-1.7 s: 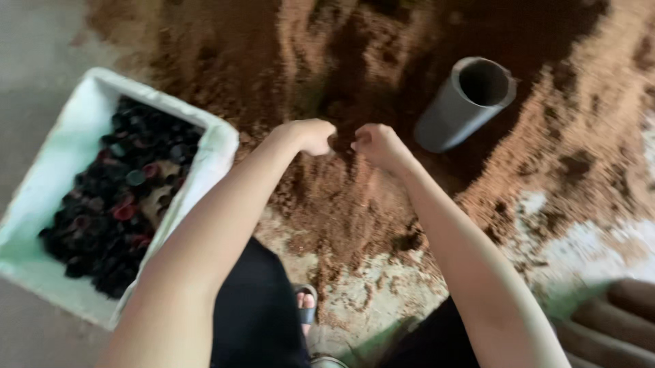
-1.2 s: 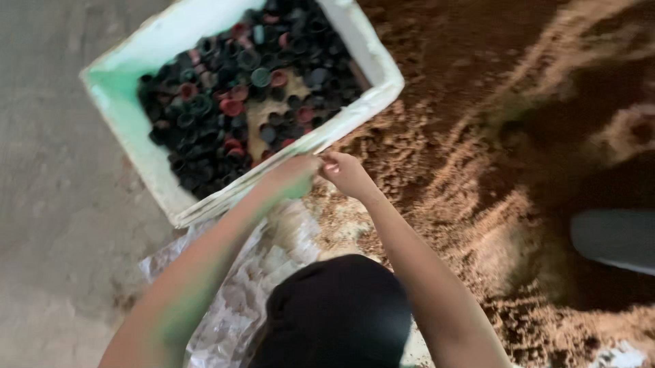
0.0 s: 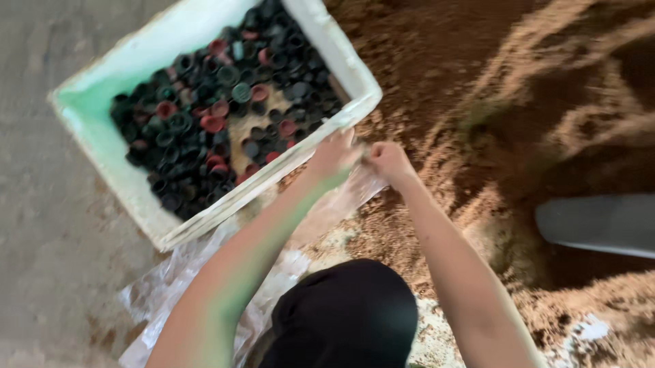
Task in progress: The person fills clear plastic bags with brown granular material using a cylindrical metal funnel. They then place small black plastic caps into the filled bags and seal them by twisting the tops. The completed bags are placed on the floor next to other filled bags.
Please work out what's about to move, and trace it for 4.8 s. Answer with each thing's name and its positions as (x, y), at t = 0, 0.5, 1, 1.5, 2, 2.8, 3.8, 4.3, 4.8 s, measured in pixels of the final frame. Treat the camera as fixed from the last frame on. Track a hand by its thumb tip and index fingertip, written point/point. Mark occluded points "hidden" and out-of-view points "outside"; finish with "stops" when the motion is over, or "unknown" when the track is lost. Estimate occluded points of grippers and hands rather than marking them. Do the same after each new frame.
clear plastic bag: (336, 202) (493, 162) (573, 220) (603, 237) outside (574, 245) (552, 263) (551, 285) (566, 290)
left hand: (349, 160)/(356, 154) (510, 123)/(538, 124) (593, 216)/(603, 209) (617, 215)/(610, 214) outside (619, 210)/(616, 212) (580, 230)/(573, 215) (608, 300)/(602, 280) (583, 254)/(582, 235)
right hand: (368, 161)/(372, 165) (556, 134)/(559, 149) (652, 232)/(646, 239) outside outside (627, 253)/(650, 241) (637, 296)/(646, 291) (602, 282)/(614, 281) (619, 297)/(630, 299)

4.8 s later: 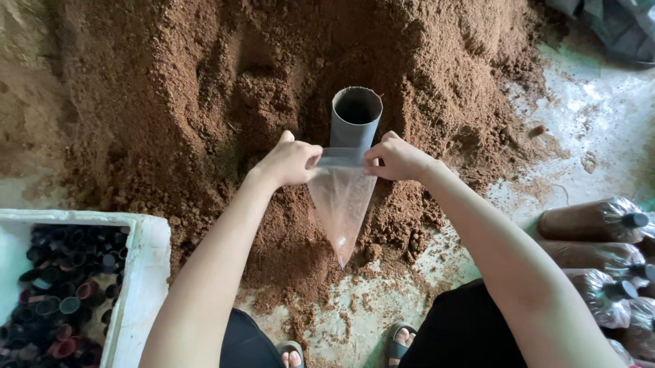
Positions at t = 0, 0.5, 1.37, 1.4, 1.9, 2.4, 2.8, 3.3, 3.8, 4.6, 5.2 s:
gray cylindrical funnel tube: (354, 127) (354, 127) (354, 127) (354, 127) (354, 127) (354, 127) (354, 127) (354, 127) (354, 127) (354, 127) (335, 105)
clear plastic bag: (341, 202) (340, 208) (333, 197) (337, 198) (338, 198) (339, 203) (338, 203) (337, 209) (333, 203) (322, 191) (323, 197)
left hand: (324, 177)/(310, 169) (320, 174)/(321, 179) (330, 177)/(327, 175) (326, 177)/(323, 175) (320, 175)/(316, 170) (313, 168)/(306, 166) (331, 169)/(333, 167) (315, 174)/(310, 171) (339, 157)/(347, 149) (319, 154)/(323, 158) (335, 176)/(295, 162)
right hand: (362, 177)/(369, 171) (365, 191)/(369, 183) (354, 189)/(360, 180) (356, 186)/(362, 181) (360, 173)/(374, 175) (365, 166)/(371, 173) (348, 176)/(352, 174) (363, 171)/(370, 174) (346, 159)/(342, 154) (343, 114)/(380, 71) (328, 142)/(361, 120)

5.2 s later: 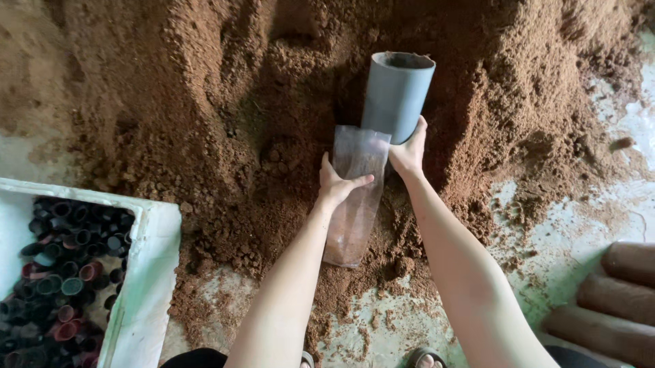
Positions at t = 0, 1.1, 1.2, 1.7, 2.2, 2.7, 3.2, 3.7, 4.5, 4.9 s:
gray cylindrical funnel tube: (396, 98) (421, 80) (423, 80) (413, 87) (415, 91) (418, 88) (406, 65) (408, 57) (390, 92) (377, 89)
clear plastic bag: (354, 198) (372, 221) (368, 225) (366, 226) (377, 236) (366, 241) (373, 223) (370, 212) (351, 217) (350, 216)
left hand: (373, 177)/(325, 152) (362, 166)/(359, 163) (364, 171)/(361, 172) (359, 177)/(358, 157) (363, 166)/(356, 157) (351, 184)/(354, 167) (361, 164)/(359, 168) (352, 162)/(350, 165) (395, 144)/(365, 134) (395, 140)/(364, 116)
right hand: (370, 136)/(412, 112) (385, 101)/(429, 94) (391, 97)/(432, 94) (382, 108)/(422, 101) (395, 110)/(442, 103) (389, 105)/(428, 103) (383, 81)/(417, 88) (390, 75)/(419, 87) (372, 122)/(404, 119) (392, 130)/(407, 113)

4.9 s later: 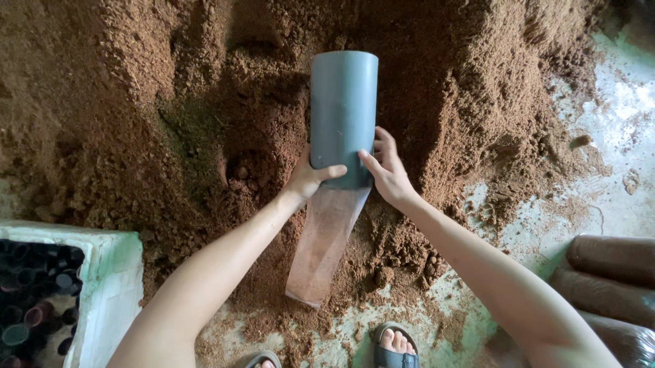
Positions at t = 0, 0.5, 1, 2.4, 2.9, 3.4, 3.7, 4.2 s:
gray cylindrical funnel tube: (343, 119) (326, 111) (325, 117) (305, 174) (302, 175) (303, 182) (318, 182) (319, 166)
clear plastic bag: (324, 242) (327, 242) (325, 245) (319, 296) (317, 312) (312, 322) (325, 317) (342, 301)
left hand: (365, 164)/(333, 135) (346, 151)/(318, 133) (351, 160)/(320, 135) (329, 212)/(288, 186) (336, 225)/(298, 188) (317, 231)/(297, 197) (329, 235)/(307, 193) (315, 222)/(308, 185)
right hand: (362, 152)/(376, 131) (348, 201)/(350, 180) (349, 195)/(348, 189) (332, 218)/(337, 223) (324, 225)/(335, 228) (330, 244)/(336, 245) (344, 230)/(352, 235) (348, 208)/(354, 215)

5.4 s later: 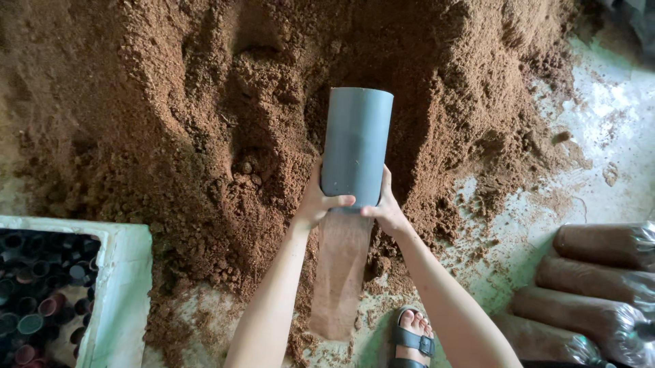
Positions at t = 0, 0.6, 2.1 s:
gray cylindrical funnel tube: (356, 148) (347, 157) (356, 155)
clear plastic bag: (341, 272) (357, 279) (359, 275)
left hand: (365, 204)/(329, 154) (362, 172)/(335, 152) (360, 209)/(334, 165)
right hand: (349, 215)/(374, 157) (344, 206)/(371, 158) (342, 188)/(359, 153)

